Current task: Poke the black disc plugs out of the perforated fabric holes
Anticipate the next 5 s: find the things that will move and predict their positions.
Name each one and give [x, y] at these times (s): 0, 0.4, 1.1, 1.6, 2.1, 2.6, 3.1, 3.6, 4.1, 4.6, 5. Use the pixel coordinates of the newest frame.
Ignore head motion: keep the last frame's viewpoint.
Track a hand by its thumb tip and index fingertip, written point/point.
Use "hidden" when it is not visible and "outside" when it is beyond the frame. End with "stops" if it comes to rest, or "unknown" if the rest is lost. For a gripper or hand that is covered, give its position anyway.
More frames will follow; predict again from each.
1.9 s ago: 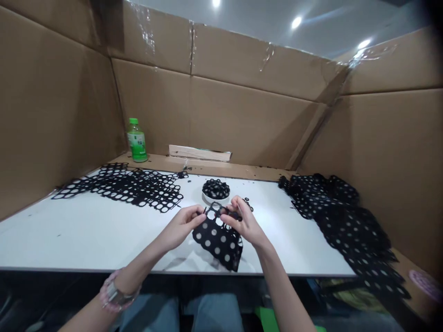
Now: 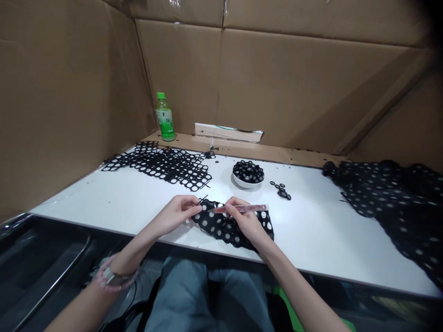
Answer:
black perforated rubber sheet: [230, 229] [231, 228] [223, 227] [226, 225] [226, 226] [227, 225] [220, 228] [229, 224] [226, 223] [225, 222] [222, 222]
pink craft knife: [241, 209] [243, 208] [235, 216] [239, 211] [238, 211] [240, 209] [236, 217] [251, 211] [246, 214] [245, 213] [240, 221]
left hand: [204, 208]/[200, 212] [207, 205]/[202, 211] [204, 208]/[198, 213] [202, 203]/[198, 208] [207, 211]/[201, 217] [208, 209]/[202, 215] [205, 211]/[202, 217] [213, 212]/[207, 213] [208, 213]/[196, 218] [209, 212]/[199, 216] [210, 217]/[200, 222]
right hand: [225, 203]/[227, 214] [227, 200]/[228, 213] [217, 207]/[218, 217] [223, 204]/[226, 218] [223, 205]/[224, 216] [223, 204]/[223, 215] [219, 210]/[218, 220] [233, 201]/[226, 212] [229, 208]/[233, 225] [228, 209]/[231, 226] [221, 215]/[226, 228]

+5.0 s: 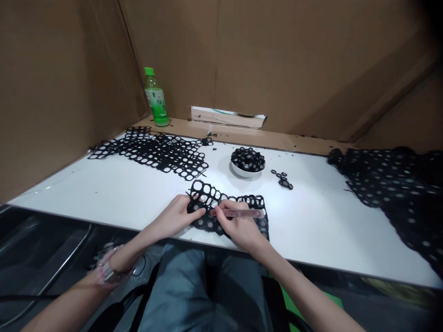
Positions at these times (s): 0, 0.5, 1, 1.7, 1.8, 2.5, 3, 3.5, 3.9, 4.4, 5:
black perforated rubber sheet: [217, 214] [223, 212] [220, 211] [221, 210] [220, 210] [218, 208] [199, 198] [184, 194] stops
pink craft knife: [237, 213] [253, 208] [251, 212] [271, 213] [269, 210] [267, 210] [284, 196] [231, 193] [229, 195] [223, 198] [239, 193]
left hand: [205, 208]/[195, 213] [202, 202]/[198, 205] [202, 201]/[199, 203] [201, 200]/[195, 202] [201, 200]/[195, 202] [200, 198]/[196, 201] [179, 191]/[174, 196] [168, 187]/[164, 189] [166, 186]/[161, 191] [162, 184]/[159, 186] [162, 185]/[158, 186]
right hand: [217, 207]/[222, 221] [231, 200]/[237, 217] [228, 205]/[235, 219] [235, 201]/[247, 213] [236, 202]/[248, 213] [237, 204]/[247, 214] [244, 178]/[253, 192] [207, 188]/[215, 198] [206, 191]/[211, 198] [202, 194]/[209, 202] [216, 194]/[222, 198]

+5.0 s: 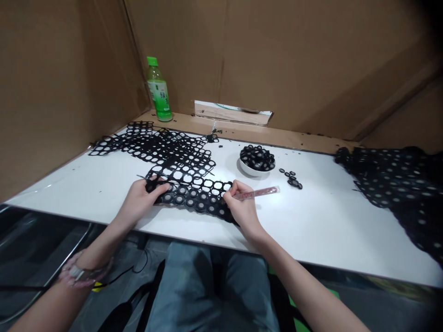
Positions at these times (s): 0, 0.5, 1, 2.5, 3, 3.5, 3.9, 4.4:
black perforated rubber sheet: [192, 195] [190, 193] [188, 197] [185, 198] [180, 196] [185, 197] [172, 197] [275, 171]
pink craft knife: [252, 194] [244, 195] [257, 195] [256, 192] [252, 192] [255, 189] [261, 193] [349, 219]
left hand: [170, 184]/[166, 186] [166, 182]/[161, 181] [165, 186]/[160, 190] [159, 186]/[154, 190] [150, 181]/[143, 180] [157, 185]/[153, 185] [146, 189]/[141, 189] [315, 122]/[286, 125]
right hand: [227, 195]/[235, 199] [222, 197]/[230, 202] [233, 194]/[240, 200] [232, 195]/[239, 198] [231, 198]/[239, 203] [230, 193]/[238, 198] [236, 180]/[244, 193] [319, 188]/[326, 211]

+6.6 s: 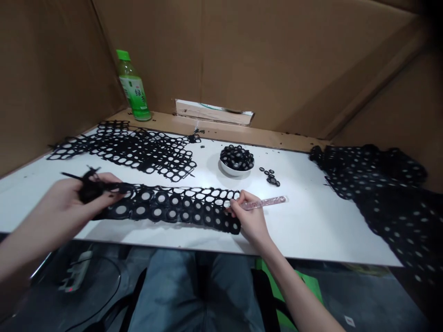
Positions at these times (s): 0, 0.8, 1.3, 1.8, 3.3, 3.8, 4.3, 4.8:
black perforated rubber sheet: [170, 207] [160, 208] [134, 204] [149, 207] [148, 194] [219, 208] [247, 205] [251, 201]
pink craft knife: [259, 204] [242, 201] [239, 206] [248, 201] [259, 204] [282, 193] [308, 191] [296, 191]
left hand: [120, 193]/[117, 189] [118, 201]/[112, 201] unknown
right hand: [232, 201]/[240, 209] [217, 201]/[225, 209] [216, 204]/[224, 211] [222, 201]/[229, 208] [239, 188]/[234, 198] [228, 214]/[259, 176] [259, 180]/[278, 176] [259, 167]/[279, 171]

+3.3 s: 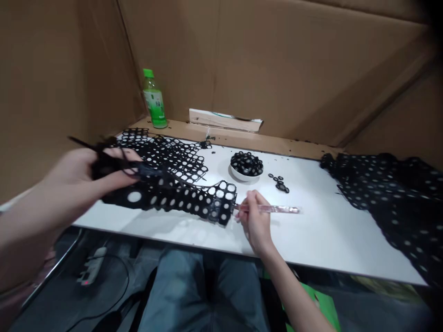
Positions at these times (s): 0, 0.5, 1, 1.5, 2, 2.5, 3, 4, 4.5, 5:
black perforated rubber sheet: [170, 194] [233, 208] [257, 207] [261, 204] [265, 199] [261, 200] [259, 207] [262, 204] [258, 208] [258, 208]
pink craft knife: [268, 208] [289, 197] [315, 196] [304, 196] [313, 187] [307, 185] [302, 194] [304, 193] [299, 194] [301, 197]
left hand: [138, 171]/[136, 164] [229, 172]/[228, 178] [262, 166]/[254, 167] [267, 172]/[265, 173] [252, 150]/[253, 152] [259, 154]/[259, 156] [264, 183]/[265, 180] [242, 156]/[246, 150] [261, 180]/[258, 183] [258, 175]/[256, 182]
right hand: [249, 193]/[244, 202] [241, 212]/[269, 181] [269, 184]/[287, 182] [268, 174]/[288, 177] [277, 170]/[293, 177] [271, 173]/[286, 179] [266, 179]/[285, 182] [269, 178]/[288, 180] [264, 189]/[280, 183] [263, 189]/[276, 182]

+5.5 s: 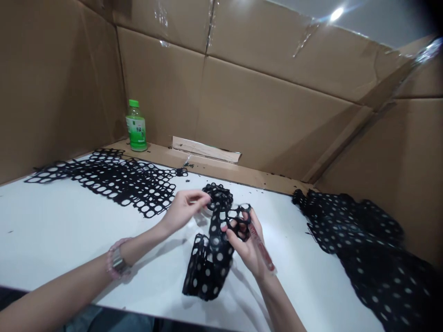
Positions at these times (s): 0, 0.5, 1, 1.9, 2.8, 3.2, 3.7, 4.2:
black perforated rubber sheet: [217, 254] [216, 254] [212, 254] [220, 250] [221, 259] [216, 258] [216, 263] [215, 257]
pink craft knife: [261, 246] [256, 240] [256, 236] [263, 237] [261, 236] [258, 243] [257, 246] [261, 247]
left hand: [209, 197]/[210, 205] [215, 202]/[217, 203] [220, 236]/[217, 230] [203, 196]/[203, 206] [221, 224]/[220, 221] [215, 214]/[213, 221] [224, 234]/[222, 238] [221, 231]/[222, 231]
right hand: [223, 229]/[238, 223] [223, 227]/[236, 222] [223, 235]/[240, 219] [231, 231]/[242, 218] [226, 226]/[239, 221] [222, 239]/[242, 227] [223, 233]/[242, 227] [227, 229]/[243, 225]

